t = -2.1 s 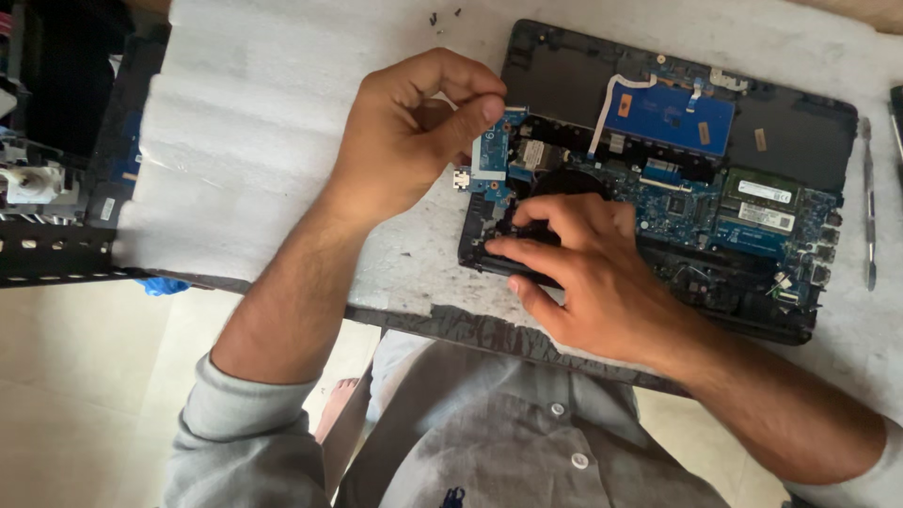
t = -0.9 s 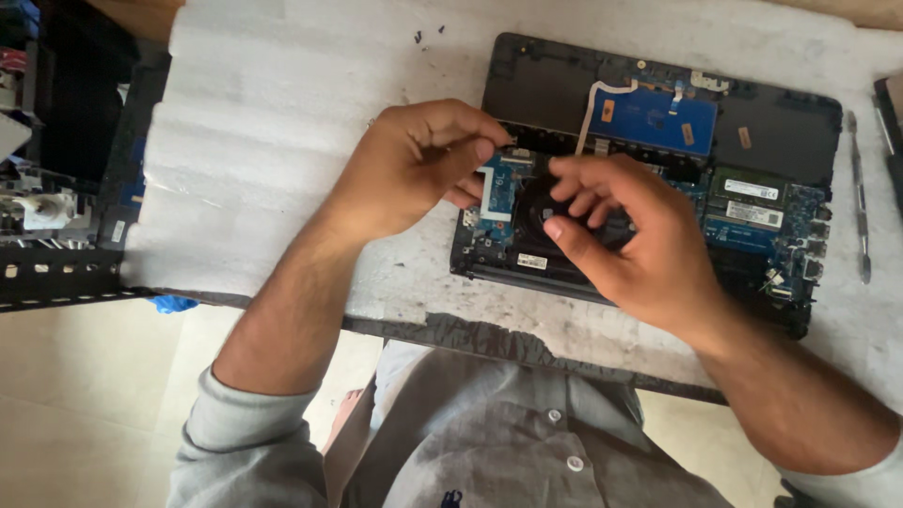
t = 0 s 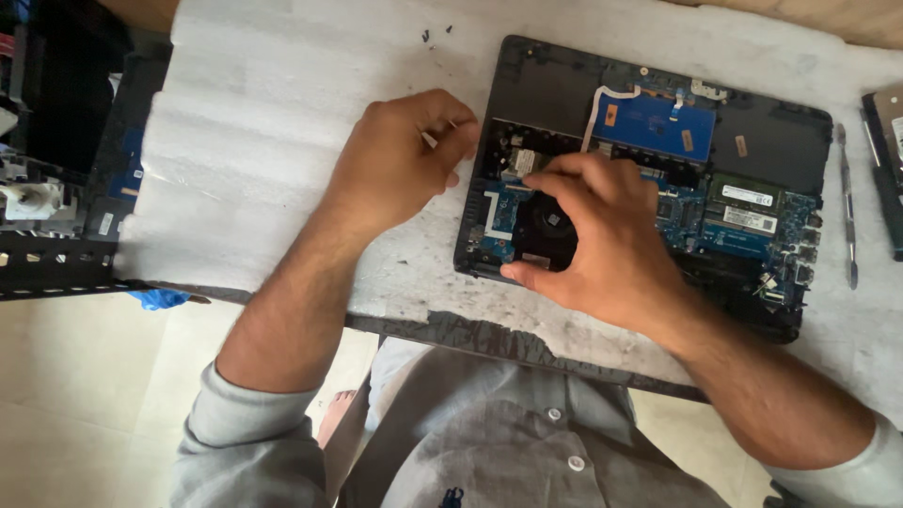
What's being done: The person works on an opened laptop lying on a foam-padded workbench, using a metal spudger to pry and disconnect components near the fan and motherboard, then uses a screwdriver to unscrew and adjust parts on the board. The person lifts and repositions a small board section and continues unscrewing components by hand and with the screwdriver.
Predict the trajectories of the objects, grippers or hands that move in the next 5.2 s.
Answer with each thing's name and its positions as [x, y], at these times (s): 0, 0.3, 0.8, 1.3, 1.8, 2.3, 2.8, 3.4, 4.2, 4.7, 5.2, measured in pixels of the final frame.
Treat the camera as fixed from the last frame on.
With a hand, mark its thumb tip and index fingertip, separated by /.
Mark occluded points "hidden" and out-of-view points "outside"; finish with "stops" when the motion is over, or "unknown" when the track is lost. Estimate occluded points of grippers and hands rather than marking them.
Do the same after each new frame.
small blue circuit board: [501, 214] [508, 232] [498, 219] [492, 212] stops
left hand: [473, 133]/[471, 133] [497, 188]/[507, 157] [505, 171]/[504, 161] [504, 164]/[501, 153] [507, 166]/[497, 155] [483, 189]/[475, 180] [485, 197]/[485, 178] [479, 236]/[484, 178] [478, 253]/[489, 180] [478, 232]/[484, 171] [468, 231]/[462, 204]
right hand: [513, 278]/[531, 185] [518, 292]/[536, 202] [502, 280]/[528, 189] [499, 277]/[515, 181] [503, 275]/[518, 180] [505, 274]/[523, 178] [508, 269]/[525, 180] [507, 264]/[514, 187] [508, 241]/[516, 188] [505, 238]/[515, 191] [506, 234]/[513, 191]

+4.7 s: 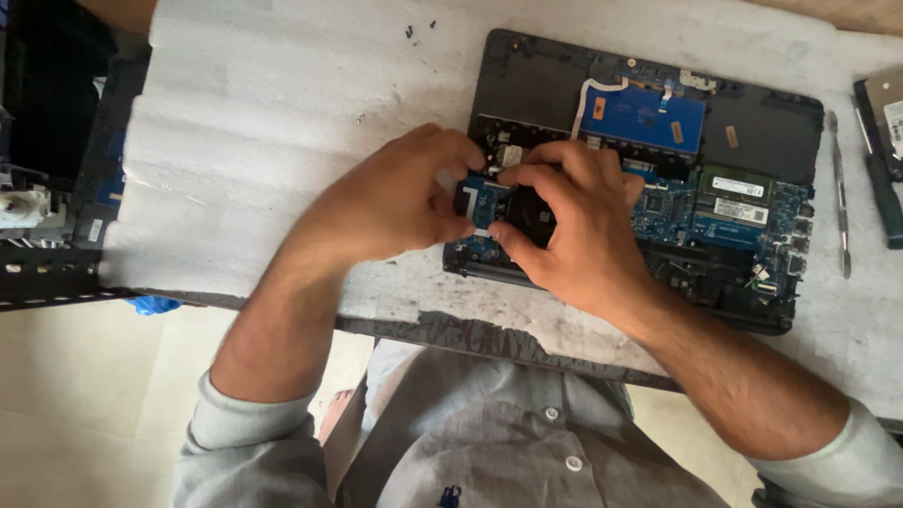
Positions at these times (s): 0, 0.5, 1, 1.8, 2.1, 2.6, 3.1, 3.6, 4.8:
left hand: [469, 229]/[473, 168] [459, 229]/[452, 202] [462, 237]/[446, 203] [463, 237]/[450, 227] [465, 236]/[449, 224] [466, 233]/[450, 227] [457, 230]/[448, 229] [457, 228]/[447, 221] [471, 196]/[471, 171]
right hand: [497, 235]/[506, 187] [497, 231]/[504, 187] [492, 233]/[501, 186] [506, 217]/[504, 182] [520, 207]/[505, 183] [515, 214]/[503, 186] [512, 217]/[497, 186] [514, 219]/[502, 189] [499, 231]/[506, 180]

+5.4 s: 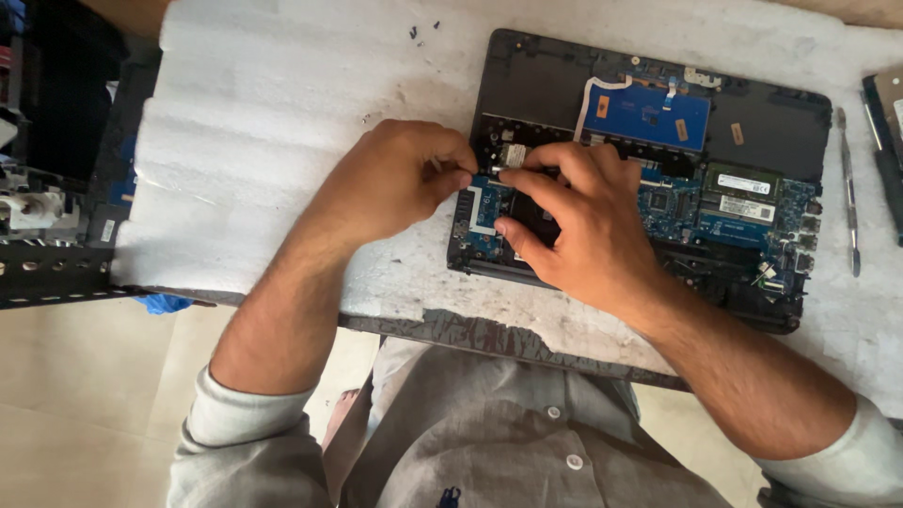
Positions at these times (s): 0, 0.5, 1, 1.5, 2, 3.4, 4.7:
small blue circuit board: [485, 207] [487, 208] [490, 209] [488, 208] [488, 208] [485, 195] [481, 184]
left hand: [467, 178]/[470, 169] [465, 184]/[469, 165] [466, 184]/[472, 173] [472, 203]/[477, 174] [473, 198]/[477, 175] [469, 171]/[475, 165] [468, 150]/[471, 147]
right hand: [503, 232]/[506, 185] [490, 238]/[502, 186] [494, 239]/[507, 187] [496, 247]/[513, 186] [493, 256]/[511, 183] [531, 205]/[513, 162] [536, 210]/[502, 195]

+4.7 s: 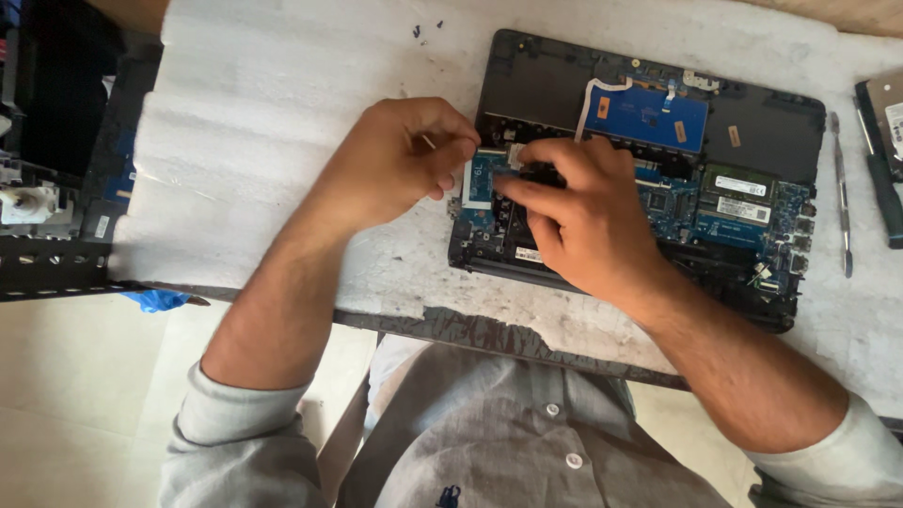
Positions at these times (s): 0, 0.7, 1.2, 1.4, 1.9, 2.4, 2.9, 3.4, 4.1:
small blue circuit board: [481, 183] [493, 193] [484, 204] stops
left hand: [468, 150]/[471, 147] [480, 164]/[477, 164] [477, 175]/[472, 177] [477, 178]/[472, 180] [480, 183]/[477, 183] [491, 177]/[487, 171] [489, 175]/[476, 160] [474, 175]/[467, 172] [464, 165]/[473, 167]
right hand: [535, 210]/[501, 194] [543, 202]/[515, 179] [546, 203]/[511, 177] [545, 203]/[510, 176] [545, 204]/[511, 174] [541, 203]/[512, 174] [513, 221]/[507, 179] [490, 250]/[506, 177] [486, 246]/[497, 179]

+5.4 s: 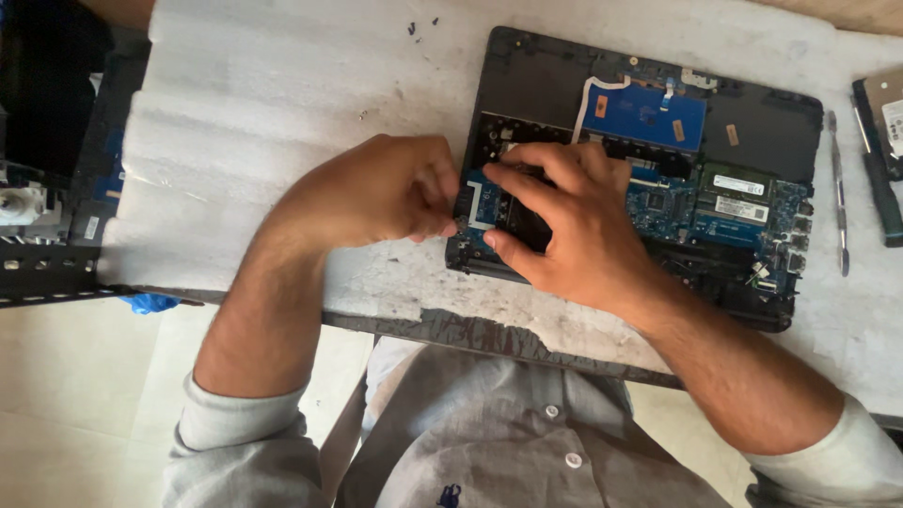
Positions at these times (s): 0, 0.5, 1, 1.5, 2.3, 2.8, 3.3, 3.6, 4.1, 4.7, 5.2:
left hand: [452, 232]/[446, 195] [449, 245]/[441, 228] [457, 237]/[443, 229] [457, 235]/[449, 224] [461, 230]/[474, 199] [464, 231]/[483, 186] [458, 238]/[477, 190] [470, 231]/[477, 183] stops
right hand: [489, 245]/[487, 179] [490, 241]/[487, 181] [493, 237]/[498, 184] [492, 238]/[499, 183] [491, 239]/[500, 187] [488, 245]/[500, 188] [494, 245]/[502, 183] [524, 189]/[523, 171] [519, 199]/[515, 181] [509, 235]/[506, 211] [509, 246]/[496, 217]

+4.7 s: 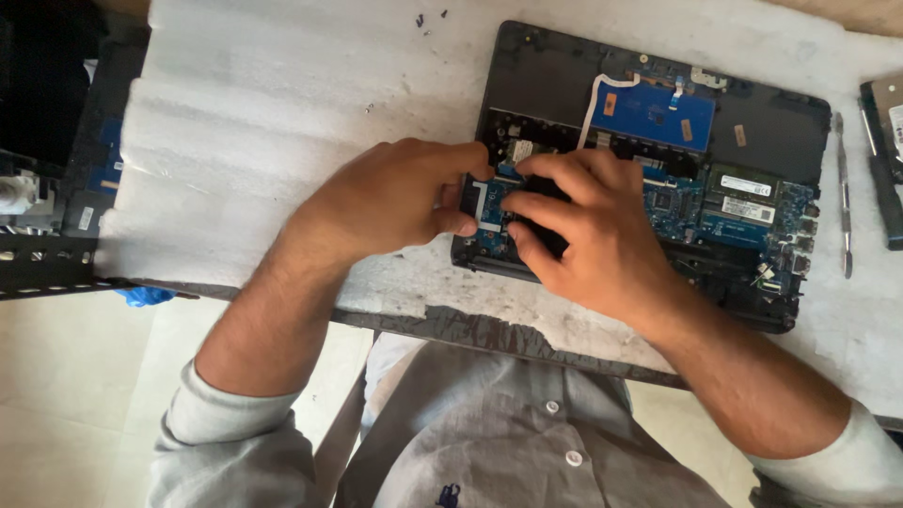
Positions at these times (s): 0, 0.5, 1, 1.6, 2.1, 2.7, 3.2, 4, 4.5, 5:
black-handled screwdriver: [880, 171] [880, 171] [880, 171] [880, 171] [880, 171] [880, 171] [880, 171] [880, 171] outside [894, 219]
left hand: [473, 231]/[484, 179] [473, 229]/[481, 179] [475, 228]/[483, 175] [470, 210]/[478, 163] [461, 154]/[465, 142] [387, 158]/[384, 149] [387, 162]/[383, 146] [355, 96]/[355, 104] [376, 94]/[363, 97] [380, 12]/[392, 47]
right hand: [514, 232]/[511, 208] [514, 244]/[501, 214] [551, 217]/[542, 173] [855, 222]/[863, 212] [830, 221]/[840, 214] [839, 227]/[849, 214] outside [873, 248]/[883, 246] [882, 240]/[897, 236] outside

